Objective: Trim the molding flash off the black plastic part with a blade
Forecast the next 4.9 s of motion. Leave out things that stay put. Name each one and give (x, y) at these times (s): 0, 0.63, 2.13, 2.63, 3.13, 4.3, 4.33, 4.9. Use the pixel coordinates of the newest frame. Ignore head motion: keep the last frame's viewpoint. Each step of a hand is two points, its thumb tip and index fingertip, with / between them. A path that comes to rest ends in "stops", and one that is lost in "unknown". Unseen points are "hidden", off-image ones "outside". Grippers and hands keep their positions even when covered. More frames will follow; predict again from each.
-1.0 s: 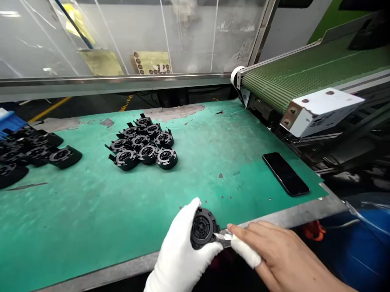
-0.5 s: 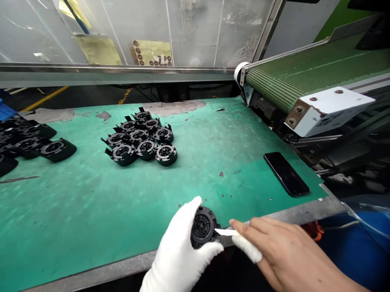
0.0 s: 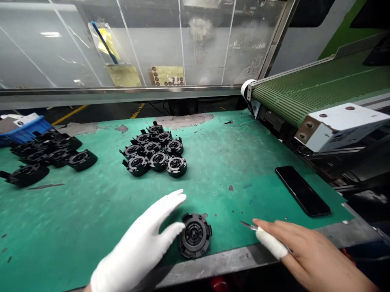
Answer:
round black plastic part: (194, 236) (194, 234) (166, 242) (167, 241) (170, 246) stops
small trimming knife with pale handle: (255, 228) (225, 221) (219, 222) (208, 233) (195, 245) (197, 244) (197, 244) (196, 238)
left hand: (181, 228)/(183, 197) (197, 252)/(189, 210) (170, 261)/(167, 211) (175, 247)/(162, 217) (177, 265)/(165, 220) (193, 254)/(168, 218) (193, 253)/(168, 219) (197, 266)/(172, 219)
right hand: (276, 242)/(251, 226) (257, 223)/(232, 208) (242, 230)/(222, 215) unknown

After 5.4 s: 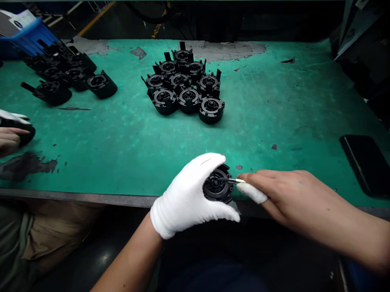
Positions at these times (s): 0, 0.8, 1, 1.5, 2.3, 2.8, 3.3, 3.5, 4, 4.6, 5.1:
small trimming knife with pale handle: (238, 182) (242, 186) (241, 196) (233, 186) (236, 185) (235, 186) (239, 182) (235, 186) (238, 185) (232, 193) (238, 184)
left hand: (241, 224)/(225, 161) (243, 202)/(220, 161) (244, 201)/(220, 162) (242, 201)/(220, 162) (245, 204)/(213, 155) (244, 205)/(214, 157) (247, 205)/(214, 157) (246, 204)/(214, 158) (246, 205)/(214, 157) (245, 201)/(215, 157) (248, 205)/(219, 159)
right hand: (261, 191)/(239, 183) (262, 204)/(239, 192) (258, 208)/(238, 203) (250, 195)/(232, 185) (250, 193)/(236, 183) (258, 197)/(240, 186) (257, 190)/(239, 180) (258, 196)/(240, 185) (256, 198)/(242, 196) (254, 207)/(245, 212) (260, 197)/(254, 203)

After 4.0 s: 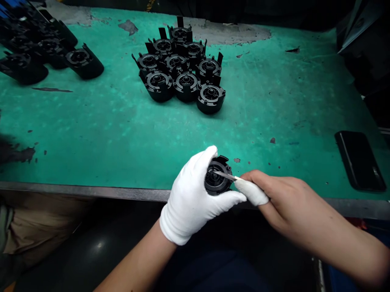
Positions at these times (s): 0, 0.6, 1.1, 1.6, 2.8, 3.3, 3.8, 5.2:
round black plastic part: (218, 175) (218, 175) (219, 175) (218, 177) (230, 178) (235, 177) (235, 178) (235, 185)
small trimming knife with pale handle: (235, 178) (229, 186) (236, 177) (238, 182) (247, 150) (248, 172) (251, 187) (251, 182)
left hand: (244, 198)/(213, 150) (242, 195)/(213, 149) (245, 199)/(218, 151) (243, 198)/(217, 152) (244, 238)/(222, 198) (253, 192)/(225, 153) (254, 194)/(226, 155) (250, 204)/(220, 155)
right hand: (253, 192)/(239, 190) (251, 200)/(241, 205) (257, 191)/(251, 196) (265, 190)/(250, 191) (265, 172)/(240, 153) (269, 182)/(251, 176) (280, 201)/(258, 203) (271, 197)/(252, 193)

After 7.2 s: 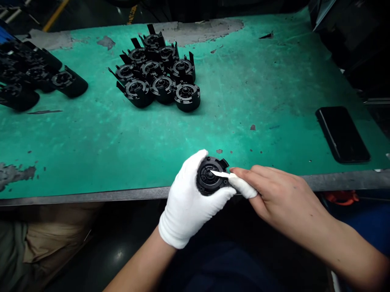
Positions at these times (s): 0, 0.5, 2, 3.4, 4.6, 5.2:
round black plastic part: (212, 175) (214, 175) (215, 177) (213, 180) (215, 178) (222, 187)
small trimming knife with pale handle: (229, 176) (229, 169) (239, 188) (238, 187) (239, 177) (235, 200)
left hand: (231, 189)/(205, 154) (225, 183)/(205, 156) (234, 190)/(208, 158) (219, 196)/(220, 155) (225, 201)/(220, 156) (242, 210)/(216, 165)
right hand: (246, 185)/(232, 174) (245, 178)/(231, 166) (258, 201)/(239, 186) (259, 189)/(238, 184) (258, 182)/(240, 175) (264, 219)/(234, 205)

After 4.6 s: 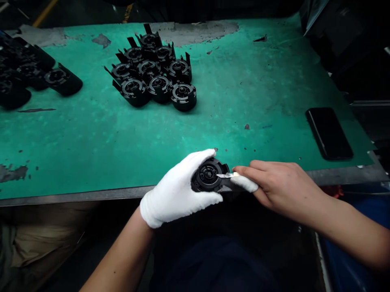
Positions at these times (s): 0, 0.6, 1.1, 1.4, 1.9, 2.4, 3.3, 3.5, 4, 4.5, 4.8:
round black plastic part: (210, 175) (216, 183) (214, 185) (216, 184) (216, 186) (213, 180) (217, 177) (218, 176) (218, 179) stops
small trimming knife with pale handle: (233, 175) (230, 197) (227, 198) (232, 194) (234, 199) (249, 179) (238, 173) (234, 167) (231, 173) stops
left hand: (219, 198)/(214, 154) (236, 205)/(210, 163) (234, 202)/(212, 162) (238, 205)/(211, 163) (236, 207)/(214, 163) (229, 192)/(204, 154) (231, 190)/(215, 155) (231, 188)/(214, 153) (233, 188)/(218, 156) (230, 184)/(216, 154) (232, 188)/(219, 157)
right hand: (251, 179)/(234, 173) (256, 214)/(228, 201) (258, 216)/(228, 199) (257, 211)/(230, 194) (257, 210)/(233, 206) (262, 192)/(242, 180) (253, 177)/(236, 170) (250, 173)/(234, 166) (247, 180)/(232, 171) (247, 178)/(233, 165) (252, 181)/(232, 166)

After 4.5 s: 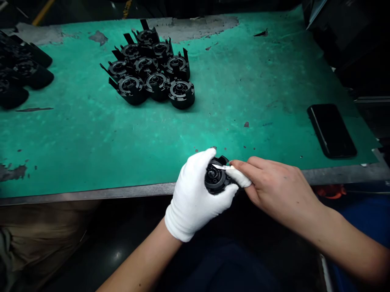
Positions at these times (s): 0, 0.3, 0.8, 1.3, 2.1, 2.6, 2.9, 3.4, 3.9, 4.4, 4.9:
round black plastic part: (217, 176) (217, 178) (219, 177) (216, 175) (216, 169) (216, 168) (217, 169) (216, 169) (219, 174) (219, 175) (232, 177)
small trimming knife with pale handle: (229, 168) (230, 169) (232, 170) (241, 174) (236, 173) (235, 170) (234, 173) (239, 177) (234, 223) (227, 238) (277, 241)
left hand: (229, 182)/(214, 152) (230, 187)/(217, 155) (228, 184)/(222, 162) (228, 185)/(217, 151) (227, 186)/(227, 149) (224, 186)/(229, 151) (225, 188)/(227, 151) (230, 192)/(227, 149) (230, 187)/(221, 154) (234, 189)/(219, 153) (247, 194)/(237, 153)
right hand: (246, 176)/(232, 164) (251, 179)/(231, 165) (251, 180)/(232, 165) (264, 184)/(241, 173) (254, 180)/(236, 180) (251, 176)/(242, 182) (246, 177)/(244, 184) (254, 186)/(243, 189) (224, 210)/(222, 217) (220, 209)/(215, 229) (282, 230)/(264, 258)

